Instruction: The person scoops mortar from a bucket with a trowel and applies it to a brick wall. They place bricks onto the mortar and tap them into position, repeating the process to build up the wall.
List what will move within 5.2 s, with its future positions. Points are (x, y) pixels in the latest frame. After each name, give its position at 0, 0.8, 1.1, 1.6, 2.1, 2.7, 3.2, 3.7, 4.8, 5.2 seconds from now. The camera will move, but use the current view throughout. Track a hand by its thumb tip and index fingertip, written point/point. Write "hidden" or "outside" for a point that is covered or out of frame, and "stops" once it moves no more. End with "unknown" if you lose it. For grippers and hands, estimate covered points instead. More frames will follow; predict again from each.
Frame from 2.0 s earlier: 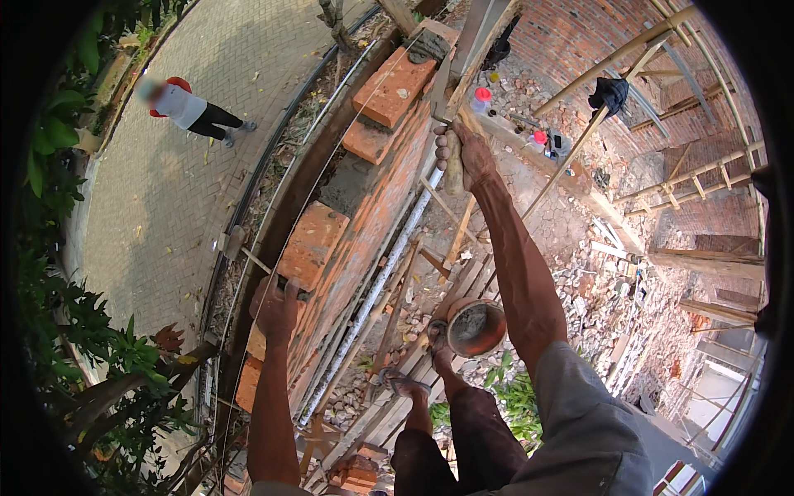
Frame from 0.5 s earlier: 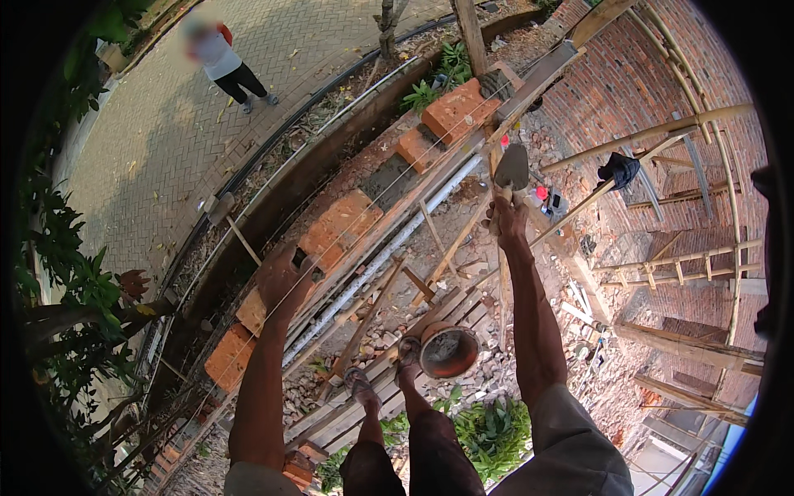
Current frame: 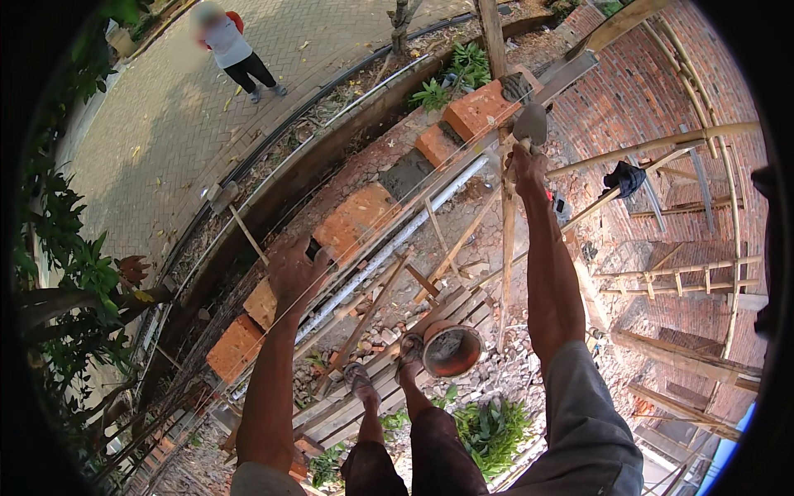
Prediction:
steel trowel with wooden handle: (530, 130) (528, 138) (530, 142) (534, 135) (525, 130) (510, 138) (431, 334) (448, 354) (451, 352) (439, 353)
left hand: (326, 256)/(305, 234) (322, 252)/(304, 233) (326, 253)/(308, 233) (325, 257)/(306, 235) (325, 256)/(305, 235) (324, 249)/(305, 232) (316, 242)/(289, 228) (275, 215)/(274, 214) (256, 212)/(254, 210) (247, 207)/(246, 206)
right hand: (514, 144)/(513, 151) (505, 154)/(503, 158) (509, 149)/(507, 152) (521, 146)/(517, 148) (544, 144)/(527, 135) (535, 152)/(514, 149) (426, 365)/(424, 364) (432, 374)/(433, 373) (442, 377)/(444, 377) (426, 370)/(426, 372)

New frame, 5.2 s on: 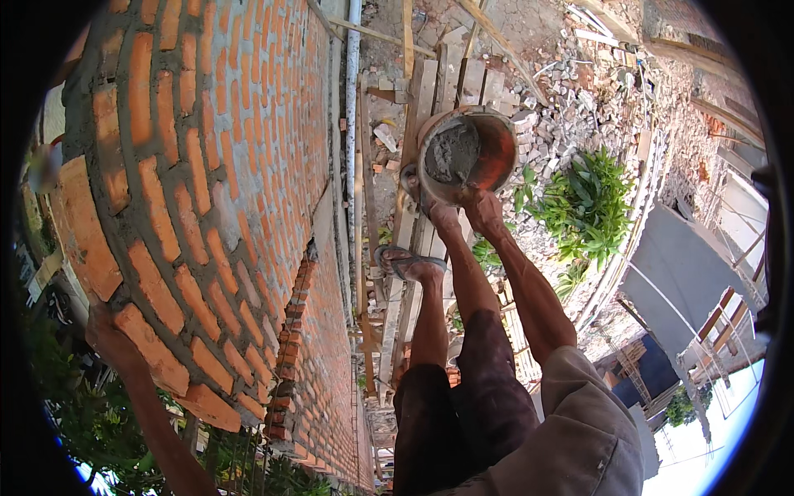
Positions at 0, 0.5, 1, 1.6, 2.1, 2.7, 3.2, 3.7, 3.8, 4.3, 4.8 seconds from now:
steel trowel with wooden handle: (462, 164) (452, 175) (441, 77) hidden hidden hidden hidden hidden hidden hidden hidden
left hand: (95, 302)/(103, 292) (96, 296)/(109, 286) (137, 276)/(135, 276) (142, 270)/(139, 267) (145, 267)/(134, 266) (150, 263)/(137, 264) (140, 263)/(130, 258) (150, 259)/(136, 257) (156, 255)/(141, 253) (143, 260)/(129, 258) (141, 262)/(134, 265)
right hand: (462, 197)/(465, 198) (464, 209)/(466, 216) (461, 153)/(462, 158) unknown

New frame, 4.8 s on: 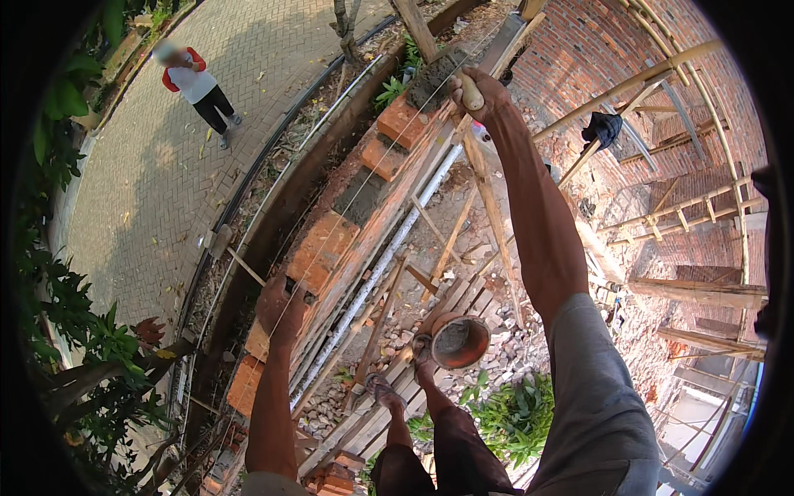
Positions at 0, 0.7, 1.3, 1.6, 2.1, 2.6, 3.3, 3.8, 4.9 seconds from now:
steel trowel with wooden handle: (457, 77) (459, 137) (442, 119) (414, 210) (475, 351) (456, 384) (424, 379) (398, 374) (437, 302)
left hand: (300, 283)/(280, 275) (302, 286)/(287, 279) (297, 291)/(278, 276) (297, 286)/(280, 278) (292, 274)/(271, 269) (317, 270)/(287, 257) (324, 269)/(290, 252) (385, 446)/(387, 447) (356, 446)/(339, 454)
right hand: (465, 68)/(457, 73) (454, 155)/(451, 157) (434, 166)/(440, 171) (425, 268)/(432, 258) (474, 368)/(472, 375) (465, 412)/(470, 413) (472, 367)/(478, 357) (424, 385)/(427, 375) (459, 314)/(464, 299)

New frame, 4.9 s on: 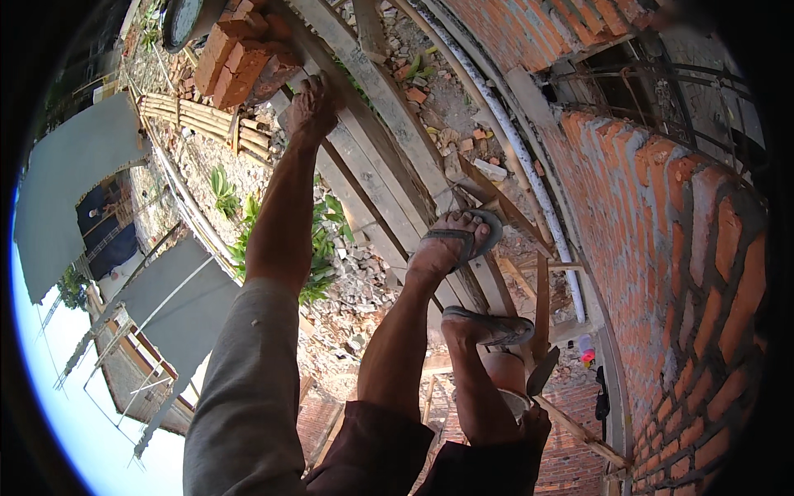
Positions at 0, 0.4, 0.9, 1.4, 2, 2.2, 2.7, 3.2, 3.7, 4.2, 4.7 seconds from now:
steel trowel with wooden handle: (541, 374) (551, 359) (501, 423) (576, 456) (471, 467) (508, 487) outside outside outside outside outside
red clay brick: (298, 109) (348, 175) outside outside outside outside outside outside outside outside outside
left hand: (333, 115)/(321, 74) (346, 211)/(355, 156) outside outside outside/(628, 494) outside outside (699, 429)/(730, 408) (703, 423)/(730, 400) (702, 430)/(730, 412) (703, 421)/(731, 402)
right hand: (523, 409)/(529, 408) (530, 408)/(534, 405) (501, 454)/(487, 430) (518, 494)/(512, 471) (429, 480)/(425, 468) outside outside outside outside outside outside

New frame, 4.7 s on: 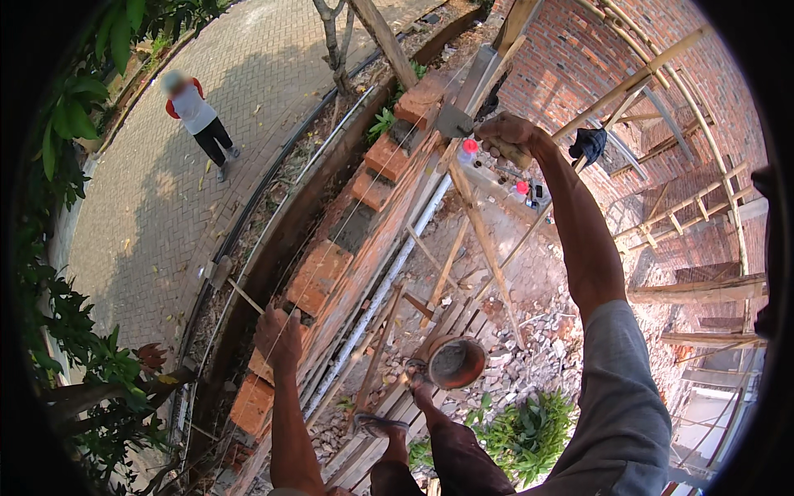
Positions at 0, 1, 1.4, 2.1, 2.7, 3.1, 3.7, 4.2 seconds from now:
steel trowel with wooden handle: (457, 123) (485, 145) (482, 138) (470, 141) (438, 296) (424, 396) (453, 309) (466, 132)
right hand: (476, 127)/(480, 140) (503, 164)/(513, 173) (485, 170)/(495, 180) (471, 180)/(482, 183) (430, 322)/(437, 329) (414, 417)/(418, 417) (445, 346)/(448, 342) (459, 174)/(467, 167)

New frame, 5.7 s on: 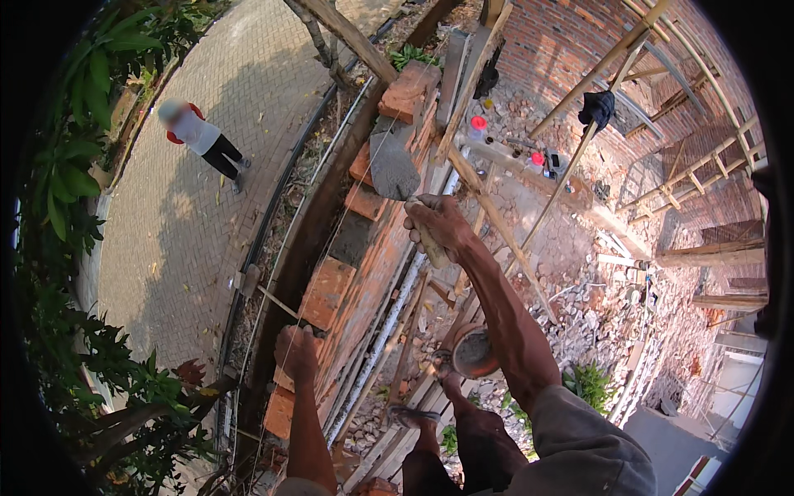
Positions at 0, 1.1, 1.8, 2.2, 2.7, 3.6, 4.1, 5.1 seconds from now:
steel trowel with wooden handle: (396, 174) (402, 164) (405, 162) (432, 167) outside (500, 85) (433, 148) (497, 358)
left hand: (306, 330)/(289, 329) (310, 335)/(289, 334) (312, 330)/(290, 327) (314, 329)/(291, 326) (316, 329)/(292, 328) (315, 332)/(291, 328) (313, 331)/(289, 328) (279, 320)/(268, 318)
right hand: (408, 207)/(409, 215) (416, 194)/(415, 204) (428, 193)/(423, 199) (446, 201)/(445, 210) (432, 39)/(427, 34) (470, 110)/(475, 125) (418, 187)/(419, 194) (494, 372)/(497, 374)

